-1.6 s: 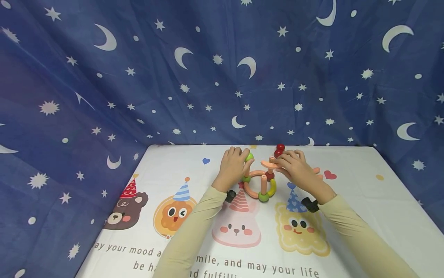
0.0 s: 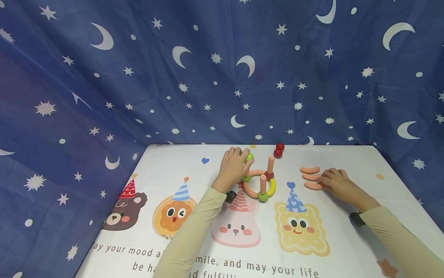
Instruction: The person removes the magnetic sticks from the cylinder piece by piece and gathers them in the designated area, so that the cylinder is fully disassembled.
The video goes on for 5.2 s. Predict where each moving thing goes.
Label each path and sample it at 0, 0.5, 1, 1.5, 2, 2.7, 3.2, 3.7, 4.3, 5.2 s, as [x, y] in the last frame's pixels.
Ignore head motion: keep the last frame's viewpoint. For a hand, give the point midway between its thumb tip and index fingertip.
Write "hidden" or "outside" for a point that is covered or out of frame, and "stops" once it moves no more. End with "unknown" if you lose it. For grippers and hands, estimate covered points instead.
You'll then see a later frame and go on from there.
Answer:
green magnetic ball: [250, 158] [250, 158] [250, 158] [247, 159] [249, 160] [250, 161] [249, 160] [249, 161] [255, 158] [279, 161]
right hand: [320, 186] [302, 173] [254, 158] [248, 159] [249, 160] [251, 161] [248, 161] [249, 161] [255, 159] [278, 163]

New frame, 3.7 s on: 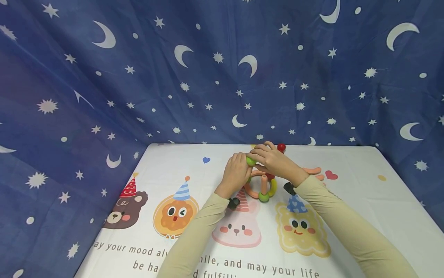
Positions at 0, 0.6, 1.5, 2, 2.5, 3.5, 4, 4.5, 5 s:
green magnetic ball: [251, 161] [257, 158] [281, 162] [277, 167] [258, 150] stops
straight peach magnetic stick: [249, 171] [248, 171] [249, 170] [248, 170] [248, 169] [235, 169] [231, 178] [235, 176] [235, 176]
straight peach magnetic stick: [264, 184] [264, 184] [264, 184] [264, 184] [264, 184] [264, 184] [264, 184] [263, 186] [255, 186]
left hand: [251, 160] [248, 162] [249, 163] [249, 163] [249, 163] [227, 166] [220, 178] [264, 181] [251, 181]
right hand: [250, 161] [257, 159] [280, 163] [273, 168] [272, 156] [265, 190] [263, 192] stops

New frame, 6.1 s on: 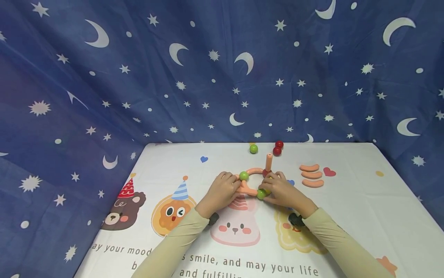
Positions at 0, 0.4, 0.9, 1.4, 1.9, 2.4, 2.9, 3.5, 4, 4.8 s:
straight peach magnetic stick: [246, 190] [245, 192] [244, 192] [231, 183] [213, 172] [199, 169] [194, 173] stops
left hand: [240, 189] [237, 192] [234, 189] [223, 183] [205, 172] [192, 169] [189, 173] [188, 173] [203, 168] [258, 158]
right hand: [260, 195] [261, 195] [260, 195] [260, 195] [260, 195] [261, 195] [260, 195] [261, 194] [263, 192] [271, 174]

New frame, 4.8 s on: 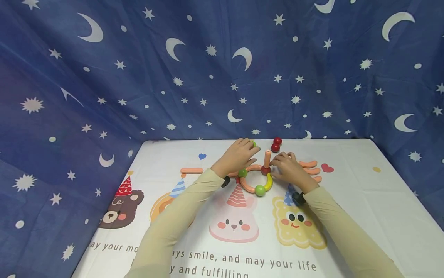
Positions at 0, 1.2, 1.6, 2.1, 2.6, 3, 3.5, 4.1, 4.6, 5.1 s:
straight peach magnetic stick: [267, 159] [258, 161] [253, 164] [252, 165] [252, 165] [251, 166] [252, 167] [251, 168] [252, 172] [251, 173]
left hand: [256, 155] [253, 156] [243, 161] [243, 163] [243, 164] [244, 166] [244, 168] [245, 170] [248, 174] [244, 176]

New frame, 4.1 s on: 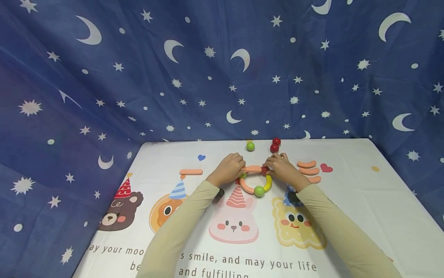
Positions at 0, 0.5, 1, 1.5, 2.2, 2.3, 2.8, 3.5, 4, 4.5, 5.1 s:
straight peach magnetic stick: [250, 168] [252, 173] [250, 174] [250, 173] [224, 164] [220, 162] [202, 157] [192, 161] stops
left hand: [244, 170] [247, 175] [243, 177] [242, 173] [217, 163] [213, 162] [197, 159] [187, 161] [185, 164] [187, 161] [217, 169]
right hand: [264, 171] [264, 171] [264, 170] [264, 171] [264, 171] [264, 171] [265, 170] [266, 170] [266, 170] [266, 170] [249, 169]

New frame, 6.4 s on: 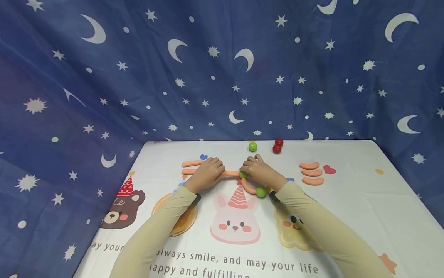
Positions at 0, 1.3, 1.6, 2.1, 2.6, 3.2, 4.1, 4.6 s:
straight peach magnetic stick: [228, 174] [215, 177] [203, 175] [191, 177] [190, 181] stops
left hand: [223, 172] [209, 176] [198, 175] [187, 177] stops

